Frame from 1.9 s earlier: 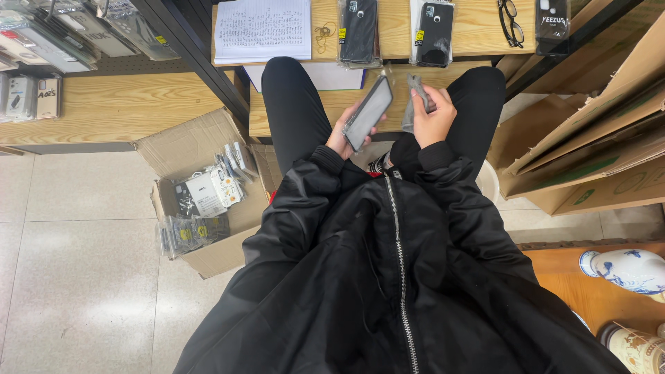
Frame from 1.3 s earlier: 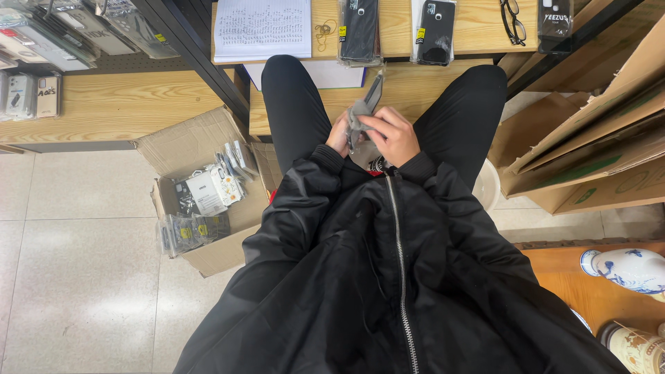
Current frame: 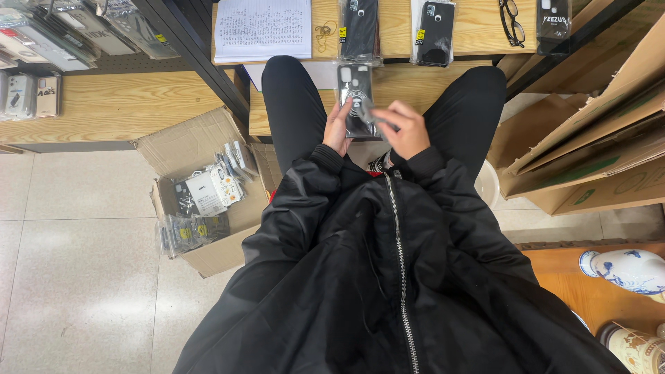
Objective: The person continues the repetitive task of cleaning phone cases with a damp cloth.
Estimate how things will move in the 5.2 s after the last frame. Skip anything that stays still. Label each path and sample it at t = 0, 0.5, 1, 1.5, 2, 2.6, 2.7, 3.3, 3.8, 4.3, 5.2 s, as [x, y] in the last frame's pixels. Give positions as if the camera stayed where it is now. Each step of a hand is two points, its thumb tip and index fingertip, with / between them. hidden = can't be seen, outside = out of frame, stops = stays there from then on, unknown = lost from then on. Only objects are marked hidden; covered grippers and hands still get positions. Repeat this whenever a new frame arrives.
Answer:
bagged black phone case with round white logo: [356, 101] [368, 103] [378, 112] [355, 103] [379, 116] [363, 108] [363, 107] [378, 122] [351, 103] [337, 100] [374, 112]
gray cleaning cloth: [374, 115] [381, 104] [406, 92] [358, 128] [397, 94] [360, 122] [354, 127] [394, 98] [352, 127] [350, 129] [393, 100]
left hand: [350, 99]/[349, 94] [363, 100]/[361, 93] [373, 110]/[377, 99] [340, 97]/[355, 96] [370, 106]/[385, 114] [334, 101]/[361, 104] [329, 102]/[357, 105] [354, 95]/[387, 105] [325, 95]/[342, 97] [322, 98]/[337, 98] [384, 126]/[375, 101]
right hand: [378, 121]/[372, 113] [385, 112]/[378, 106] [407, 96]/[403, 89] [362, 138]/[354, 132] [398, 105]/[394, 95] [362, 131]/[357, 126] [358, 137]/[351, 132] [395, 105]/[391, 95] [356, 138]/[350, 132] [354, 140]/[347, 135] [393, 107]/[392, 98]

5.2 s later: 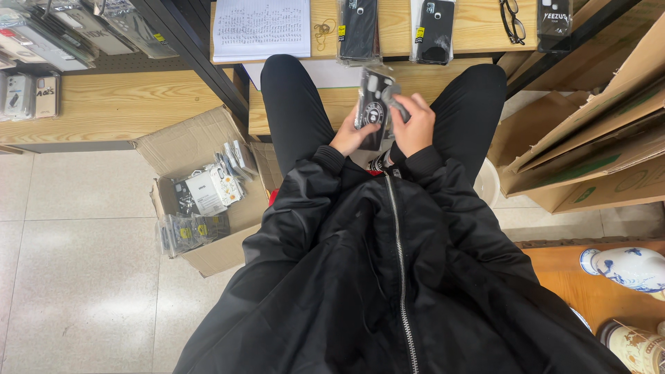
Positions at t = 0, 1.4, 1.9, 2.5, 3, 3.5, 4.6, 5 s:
bagged black phone case with round white logo: [374, 110] [381, 120] [351, 96] [424, 34] [433, 25] stops
gray cleaning cloth: [393, 99] [409, 107] [390, 137] [435, 96] [453, 72] [408, 59] [380, 86] [385, 137]
bagged black phone case with yellow label: [359, 27] [359, 27] [359, 27] [359, 27] [359, 27] [359, 27] [354, 27] [335, 98]
left hand: [384, 125]/[375, 99] [388, 135]/[387, 106] [361, 106]/[347, 88] [346, 96]/[348, 82] [352, 99]/[355, 84] [356, 101]/[363, 88] [337, 95]/[357, 88] [335, 93]/[347, 83]
right hand: [393, 106]/[392, 96] [412, 93]/[412, 93] [373, 110]/[370, 108] [428, 63]/[433, 59] [443, 45]/[450, 51] [397, 38]/[408, 47] [371, 52]/[369, 58] [367, 115]/[367, 116]

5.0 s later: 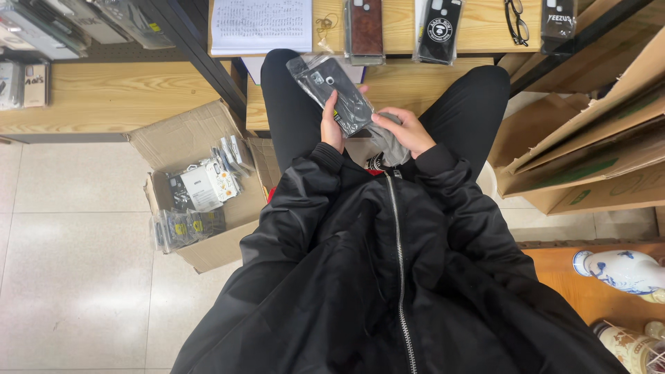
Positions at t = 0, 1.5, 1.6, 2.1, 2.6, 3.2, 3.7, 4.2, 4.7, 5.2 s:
gray cleaning cloth: [388, 138] [376, 117] [368, 124] [397, 102] [369, 122] [392, 103] [376, 113] [385, 105] [375, 116] [376, 117]
bagged black phone case with yellow label: [339, 97] [359, 107] [347, 103] [373, 115] [357, 107] [376, 118] [371, 115] [375, 123] [364, 111] [355, 105]
left hand: [339, 92]/[351, 81] [346, 90]/[375, 96] [328, 90]/[354, 93] [360, 95]/[381, 101] [341, 92]/[366, 98] [365, 102]/[386, 112] [355, 97]/[377, 102] [371, 100]/[386, 111] [353, 92]/[375, 99] [339, 93]/[345, 96]
right hand: [370, 115]/[370, 116] [371, 125]/[367, 116] [366, 132]/[361, 124] [392, 105]/[393, 95] [364, 128]/[361, 120] [388, 106]/[388, 98] [372, 120]/[367, 111] [380, 112]/[379, 104] [371, 122]/[369, 115] [371, 124]/[372, 115]

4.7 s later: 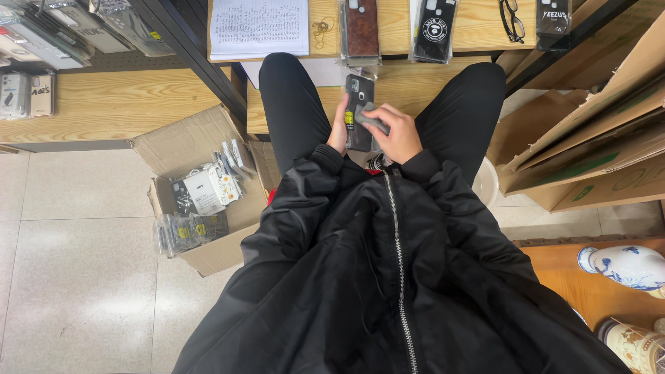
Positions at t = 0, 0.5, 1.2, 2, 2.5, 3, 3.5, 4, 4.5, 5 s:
gray cleaning cloth: [369, 116] [370, 117] [387, 109] [403, 102] [397, 100] [358, 127] [357, 129] [374, 123] [390, 104] [376, 111]
bagged black phone case with yellow label: [359, 112] [351, 107] [362, 109] [373, 120] [376, 128] [356, 109] [336, 103] [341, 101] [370, 116] [365, 115]
left hand: [347, 94]/[370, 100] [334, 95]/[341, 99] [347, 93]/[368, 98] [368, 99]/[388, 110] [370, 104]/[377, 116] [341, 102]/[362, 108] [316, 93]/[344, 94] [324, 88]/[348, 90] [362, 92]/[375, 102] [355, 93]/[356, 102]
right hand: [365, 123]/[363, 116] [366, 125]/[366, 116] [382, 107]/[384, 100] [402, 95]/[405, 89] [391, 100]/[393, 92] [355, 136]/[350, 128] [354, 139]/[349, 130] [368, 120]/[366, 113] [388, 103]/[388, 97] [370, 118]/[370, 110]

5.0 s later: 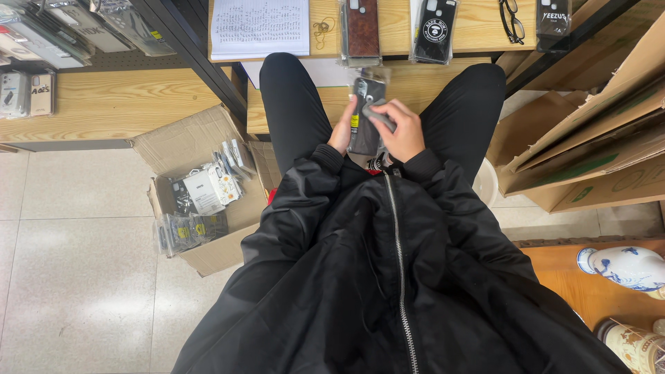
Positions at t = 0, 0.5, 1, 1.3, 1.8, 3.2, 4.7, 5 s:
gray cleaning cloth: [376, 112] [383, 107] [391, 106] [404, 103] [380, 122] [382, 134] [394, 106] [396, 103]
bagged black phone case with yellow label: [366, 116] [367, 117] [366, 117] [370, 122] [352, 107] [344, 105] [371, 124] [375, 130]
left hand: [355, 94]/[357, 103] [359, 97]/[359, 100] [362, 104]/[366, 107] [361, 108]/[369, 112] [335, 98]/[340, 103] [329, 96]/[335, 99] [365, 105]/[384, 119] [374, 109]/[386, 131]
right hand: [370, 119]/[370, 111] [379, 112]/[380, 103] [388, 103]/[391, 97] [403, 95]/[407, 88] [372, 119]/[373, 110] [371, 130]/[372, 121] [392, 101]/[397, 93] [391, 101]/[394, 92]

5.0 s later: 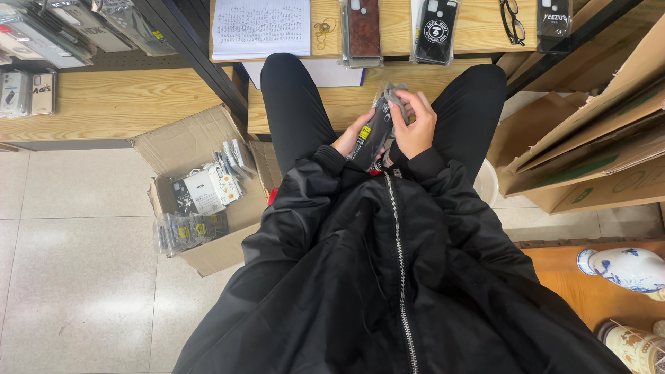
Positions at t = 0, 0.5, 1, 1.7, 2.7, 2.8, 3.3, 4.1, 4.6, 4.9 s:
gray cleaning cloth: [397, 104] [401, 104] [386, 109] [369, 125] [391, 108] [387, 108] [361, 130] [353, 146] [378, 132] [389, 112]
bagged black phone case with yellow label: [375, 131] [373, 126] [363, 113] [360, 115] [369, 126] [368, 127] [359, 111] [336, 108] [341, 105] [368, 116]
left hand: [374, 109]/[387, 132] [368, 103]/[384, 115] [349, 96]/[368, 99] [345, 98]/[367, 103] [373, 111]/[381, 100] [371, 111]/[378, 101] [356, 104]/[361, 93] [329, 97]/[344, 100] [337, 97]/[347, 89] [371, 123]/[375, 103]
right hand: [392, 101]/[395, 92] [398, 98]/[402, 92] [381, 109]/[384, 102] [364, 129]/[364, 119] [391, 106]/[393, 99] [383, 109]/[386, 102] [358, 137]/[354, 128] [353, 153]/[346, 150] [377, 126]/[373, 118] [391, 104]/[391, 94]

